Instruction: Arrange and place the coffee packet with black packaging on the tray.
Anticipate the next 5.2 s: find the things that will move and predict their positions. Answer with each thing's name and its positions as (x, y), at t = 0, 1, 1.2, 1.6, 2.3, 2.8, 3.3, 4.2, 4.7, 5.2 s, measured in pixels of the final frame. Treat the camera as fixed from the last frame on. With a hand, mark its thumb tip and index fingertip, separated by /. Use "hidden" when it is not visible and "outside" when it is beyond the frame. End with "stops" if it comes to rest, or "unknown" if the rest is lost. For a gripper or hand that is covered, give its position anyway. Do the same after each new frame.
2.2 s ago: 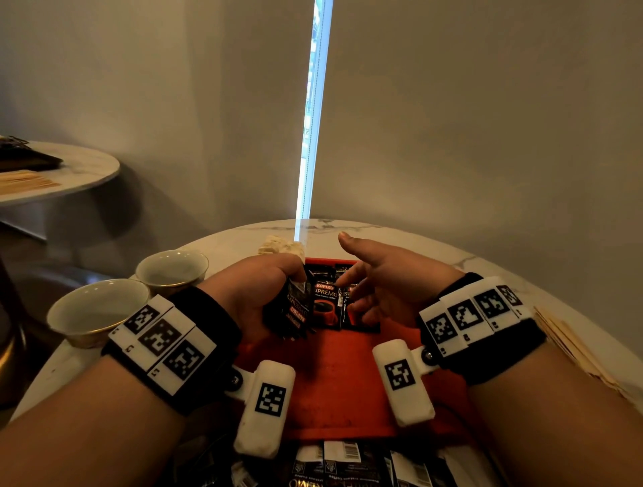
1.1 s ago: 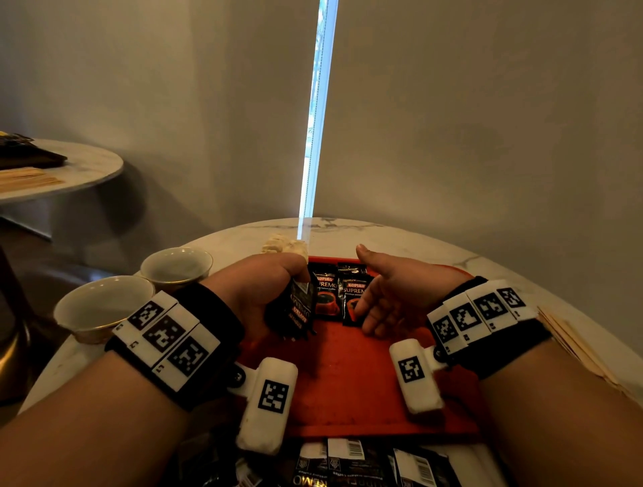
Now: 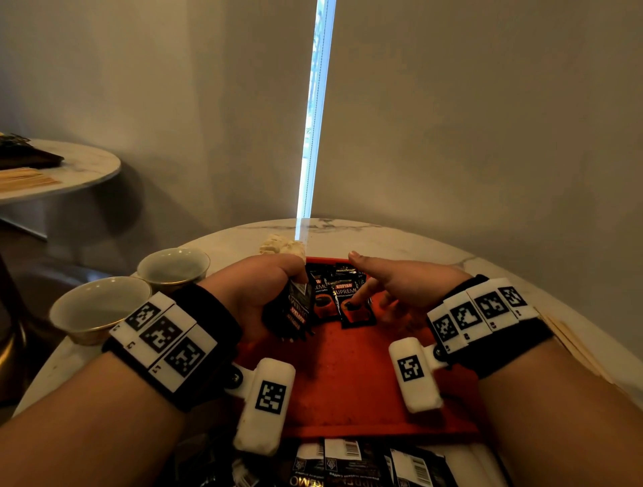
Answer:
stack of black coffee packets: (289, 309) (289, 309) (289, 307) (288, 306) (290, 285) (283, 311) (285, 317) (286, 323) (287, 313) (288, 277)
black coffee packet: hidden hidden hidden hidden (308, 270) (329, 293) (326, 301) (324, 302) (323, 303) (321, 307)
left hand: (303, 281)/(312, 288) (306, 281)/(314, 288) (304, 283)/(314, 292) (302, 279)/(312, 287) (309, 247)/(328, 264) (302, 279)/(317, 281) (306, 292)/(313, 296) (306, 295)/(309, 298) (303, 284)/(313, 287) (307, 245)/(331, 257)
right hand: (345, 250)/(350, 307) (345, 252)/(350, 285) (347, 246)/(355, 282) (340, 240)/(345, 290) (324, 279)/(312, 264) (346, 296)/(346, 283) (347, 287)/(345, 284) (345, 279)/(343, 299) (346, 280)/(347, 300) (335, 292)/(314, 260)

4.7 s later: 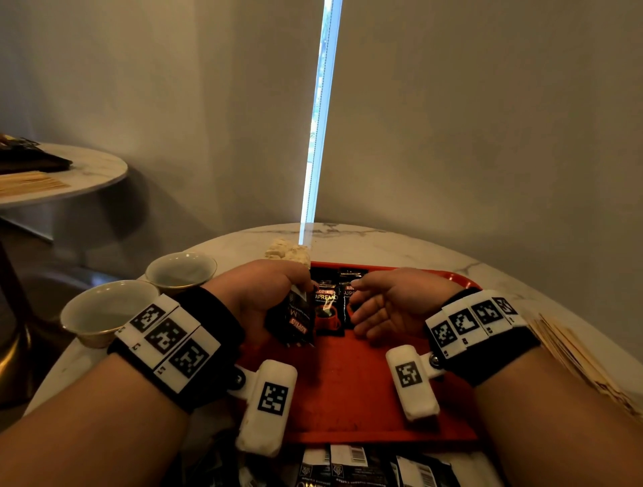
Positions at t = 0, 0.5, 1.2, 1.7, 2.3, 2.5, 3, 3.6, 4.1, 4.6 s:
stack of black coffee packets: (292, 317) (294, 281) (289, 290) (292, 295) (292, 299) (292, 297) (294, 301) (298, 282) (297, 275) (284, 282)
black coffee packet: hidden (321, 281) (378, 269) (360, 309) (363, 313) (362, 313) (358, 313) (364, 319) stops
black coffee packet: hidden hidden hidden hidden hidden hidden hidden hidden (319, 277) (328, 267)
left hand: (309, 288)/(318, 291) (314, 250)/(337, 262) (303, 266)/(317, 260) (306, 272)/(319, 270) (316, 262)/(317, 275) (309, 266)/(315, 269) (298, 276)/(315, 270) (307, 267)/(319, 274) (308, 255)/(326, 263) (300, 253)/(316, 254)
right hand: (351, 285)/(352, 306) (341, 297)/(320, 265) (379, 256)/(381, 249) (377, 296)/(369, 286) (377, 298)/(372, 288) (376, 294)/(372, 287) (358, 275)/(361, 314) (350, 286)/(344, 272) (339, 293)/(322, 265) (341, 259)/(336, 250)

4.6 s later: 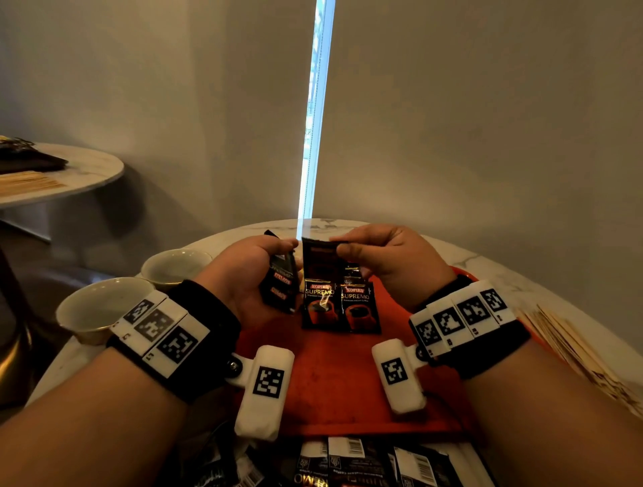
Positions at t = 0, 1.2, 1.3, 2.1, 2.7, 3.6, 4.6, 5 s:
stack of black coffee packets: (280, 277) (284, 312) (284, 312) (286, 310) (303, 274) (326, 288) (289, 272) (292, 276)
black coffee packet: (323, 261) (324, 308) (324, 308) (324, 310) (326, 324) stops
black coffee packet: hidden hidden hidden hidden hidden (351, 277) (363, 308) (359, 310)
left hand: (296, 247)/(312, 249) (299, 292)/(320, 293) (299, 294)/(319, 295) (298, 293)/(316, 293) (310, 257)/(327, 266) (347, 264)/(355, 270) (284, 246)/(310, 250) (287, 250)/(314, 252)
right hand: (337, 253)/(332, 244) (341, 290)/(335, 280) (341, 291)/(335, 281) (343, 285)/(338, 280) (350, 237)/(338, 227) (368, 292)/(362, 273) (383, 304)/(374, 291) (379, 307)/(372, 293)

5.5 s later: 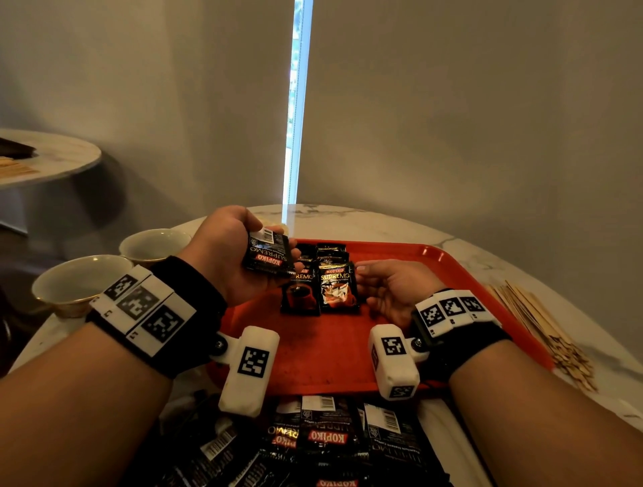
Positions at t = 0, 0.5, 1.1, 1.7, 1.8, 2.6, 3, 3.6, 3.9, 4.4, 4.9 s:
stack of black coffee packets: (268, 252) (268, 257) (280, 280) (261, 265) (265, 270) (270, 280) stops
left hand: (262, 229)/(287, 229) (265, 233)/(287, 232) (278, 254)/(298, 260) (265, 237)/(291, 243) (271, 243)/(297, 249) (282, 252)/(304, 255) (281, 252)/(305, 258) stops
right hand: (358, 271)/(352, 270) (360, 265)/(358, 269) (349, 256)/(340, 275) (347, 240)/(341, 263) (339, 232)/(329, 266) (323, 246)/(313, 284) (322, 240)/(309, 279) (318, 226)/(307, 274) (319, 225)/(307, 270) (322, 225)/(305, 268) (355, 212)/(349, 245)

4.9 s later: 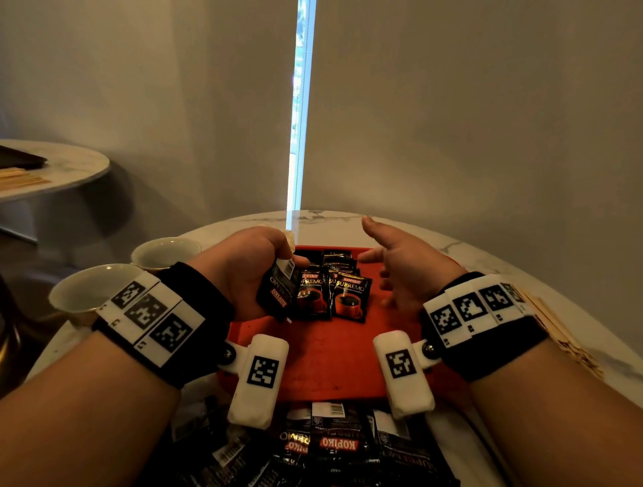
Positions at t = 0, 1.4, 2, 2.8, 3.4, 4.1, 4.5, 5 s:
stack of black coffee packets: (278, 288) (284, 261) (273, 278) (283, 277) (301, 257) (324, 271) (319, 283) (306, 294)
black coffee packet: hidden (308, 256) (349, 265) (348, 303) (350, 308) stops
left hand: (291, 261)/(313, 269) (291, 243)/(310, 245) (292, 251)/(304, 254) (286, 259)/(298, 259) (294, 255)/(298, 257) (309, 244)/(318, 234) (296, 269)/(312, 255) (284, 275)/(302, 265)
right hand: (361, 219)/(355, 251) (332, 284)/(310, 253) (364, 247)/(360, 250) (360, 273)/(351, 276) (335, 274)/(323, 246) (339, 254)/(341, 248) (336, 264)/(331, 257) (380, 252)/(369, 260)

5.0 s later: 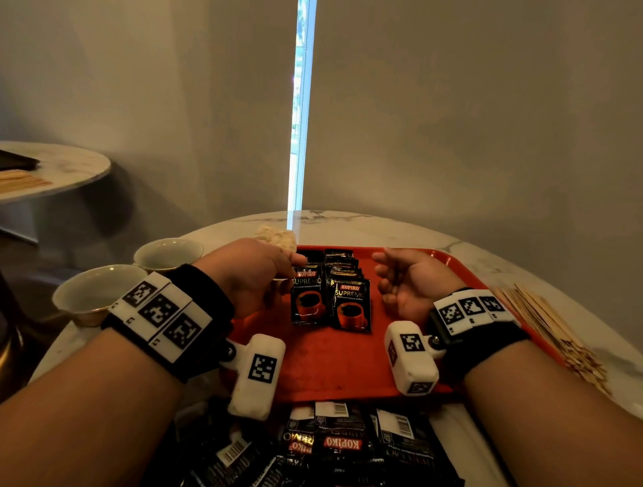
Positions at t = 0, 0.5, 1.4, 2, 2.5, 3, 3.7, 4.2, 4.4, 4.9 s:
stack of black coffee packets: (308, 294) (312, 297) (312, 306) (311, 307) (313, 308) stops
left hand: (286, 274)/(304, 265) (291, 275)/(312, 268) (301, 277)/(313, 275) (307, 278)/(315, 279) (301, 271)/(310, 265) (307, 277)/(309, 275) (303, 275)/(305, 273) (308, 274)/(310, 281) stops
right hand: (381, 251)/(371, 260) (377, 254)/(367, 269) (376, 256)/(366, 270) (377, 256)/(365, 270) (369, 250)/(370, 278) (354, 257)/(348, 298) (357, 261)/(361, 296) (347, 264)/(355, 304) (347, 260)/(355, 302) (351, 251)/(360, 287)

